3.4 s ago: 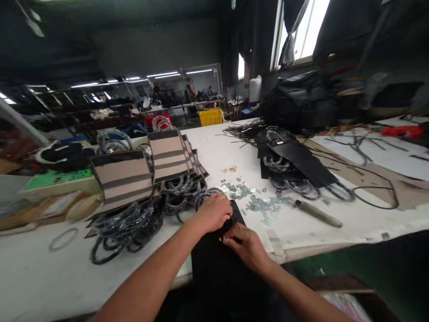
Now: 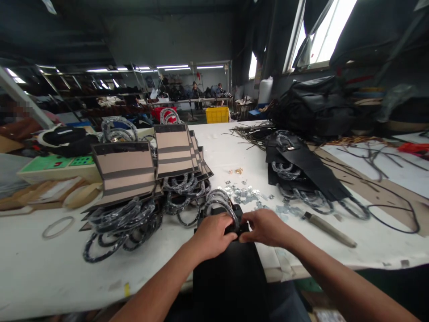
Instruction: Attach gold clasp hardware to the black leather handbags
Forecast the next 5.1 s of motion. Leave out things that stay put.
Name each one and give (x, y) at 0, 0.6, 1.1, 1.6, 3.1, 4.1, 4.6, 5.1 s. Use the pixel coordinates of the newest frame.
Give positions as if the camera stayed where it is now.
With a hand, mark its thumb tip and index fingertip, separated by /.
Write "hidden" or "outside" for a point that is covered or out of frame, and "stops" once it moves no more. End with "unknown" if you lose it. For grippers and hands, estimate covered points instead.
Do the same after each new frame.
black leather handbag: (228, 264) (222, 227) (221, 226) (227, 275) stops
gold clasp: hidden hidden (236, 168) (221, 253) (228, 283) (234, 293) (236, 300) (230, 270)
left hand: (234, 233)/(233, 231) (213, 236)/(212, 220) (212, 235)/(211, 220) (225, 258)/(225, 244) (228, 290)/(230, 273) (230, 301)/(237, 284) (234, 308)/(239, 294) (221, 272)/(217, 248)
right hand: (242, 235)/(241, 228) (238, 175)/(238, 172) (238, 173)/(238, 171) (227, 260)/(220, 246) (233, 289)/(236, 291) (241, 296)/(240, 299) (245, 294)/(244, 306) (234, 273)/(231, 270)

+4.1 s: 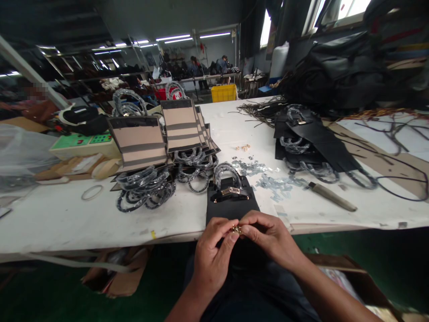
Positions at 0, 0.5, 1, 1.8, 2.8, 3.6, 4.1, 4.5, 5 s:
black leather handbag: (233, 216) (233, 216) (233, 216) (225, 215) (218, 209) (218, 212) (220, 214) stops
gold clasp: (237, 229) (238, 232) (234, 216) (233, 192) (228, 190) (227, 191) stops
left hand: (233, 234)/(239, 224) (236, 238)/(240, 229) (226, 219)/(222, 203) (216, 190)/(216, 190) (213, 191)/(218, 192) (214, 191)/(220, 190) stops
right hand: (242, 229)/(241, 233) (245, 227)/(244, 236) (237, 218)/(235, 217) (234, 195)/(233, 194) (228, 192)/(225, 191) (230, 194)/(224, 193) (231, 195)/(226, 196) stops

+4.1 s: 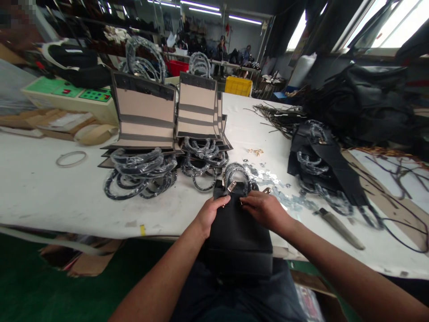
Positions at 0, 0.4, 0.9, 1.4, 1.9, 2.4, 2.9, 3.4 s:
left hand: (230, 198)/(235, 197) (231, 199)/(234, 199) (232, 199)/(236, 197) (231, 200)/(234, 199) (232, 199)/(235, 200) (231, 198)/(233, 199) (232, 198)/(234, 197) (240, 197)/(240, 194)
right hand: (246, 205)/(239, 205) (246, 206)/(240, 204) (245, 207)/(240, 207) (241, 206)/(239, 205) (243, 206)/(240, 206) (242, 205)/(237, 205) (241, 205)/(238, 206) (249, 241)/(251, 216)

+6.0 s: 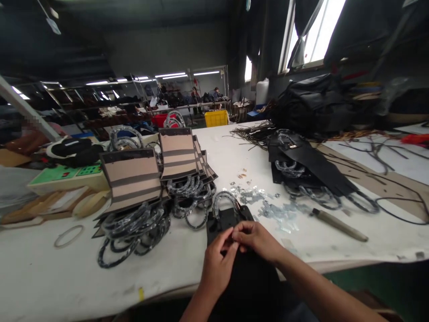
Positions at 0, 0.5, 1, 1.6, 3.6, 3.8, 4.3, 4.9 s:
gold clasp: (233, 199) (232, 235) (233, 237) (233, 241) (239, 255) (235, 246) (236, 241) (237, 241)
left hand: (234, 244)/(233, 230) (233, 240)/(231, 232) (233, 242)/(231, 232) (236, 246)/(234, 241) (243, 260)/(237, 251) (238, 247)/(236, 243) (237, 245)/(236, 238) (236, 244)/(236, 239)

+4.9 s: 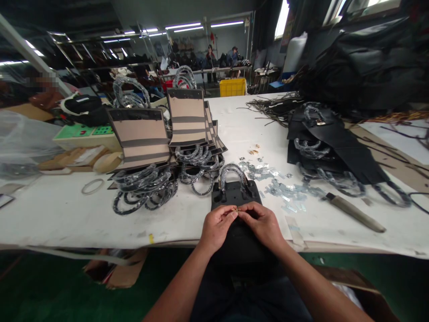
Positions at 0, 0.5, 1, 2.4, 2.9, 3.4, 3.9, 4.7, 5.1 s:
black leather handbag: (239, 233) (239, 233) (239, 233) (235, 223) (234, 222) (234, 224) (234, 223) (233, 221) (233, 219)
gold clasp: (237, 210) (237, 211) (240, 208) (239, 193) (236, 194) stops
left hand: (236, 212)/(237, 209) (236, 213)/(238, 209) (231, 212)/(229, 199) (223, 201)/(228, 198) stops
right hand: (240, 212)/(240, 213) (240, 213)/(240, 217) (243, 209)/(240, 206) (242, 195)/(238, 191) (239, 196)/(233, 195) (240, 197)/(232, 196) (240, 198)/(232, 197) stops

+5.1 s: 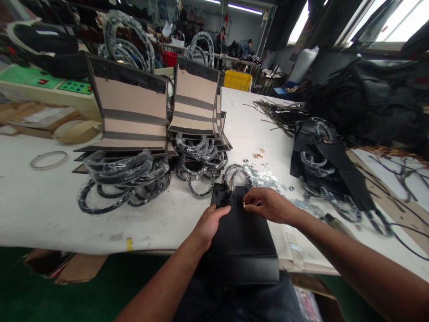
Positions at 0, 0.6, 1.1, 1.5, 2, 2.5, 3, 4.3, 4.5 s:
black leather handbag: (241, 234) (241, 233) (242, 235) (243, 234) (246, 225) (248, 230) (252, 235) (246, 253) (243, 253)
small metal clasp piece: hidden hidden hidden hidden hidden (255, 152) (270, 179) (237, 223) (233, 217)
left hand: (231, 208)/(234, 207) (231, 208)/(233, 208) (233, 208)/(235, 209) (232, 207)/(234, 206) (232, 202)/(220, 187) unknown
right hand: (246, 207)/(245, 207) (245, 208)/(244, 207) (243, 207)/(240, 208) (242, 205)/(238, 207) (263, 176)/(259, 174) (253, 154)/(254, 153) (275, 174)/(273, 178) (240, 228)/(241, 231) (234, 222)/(234, 220)

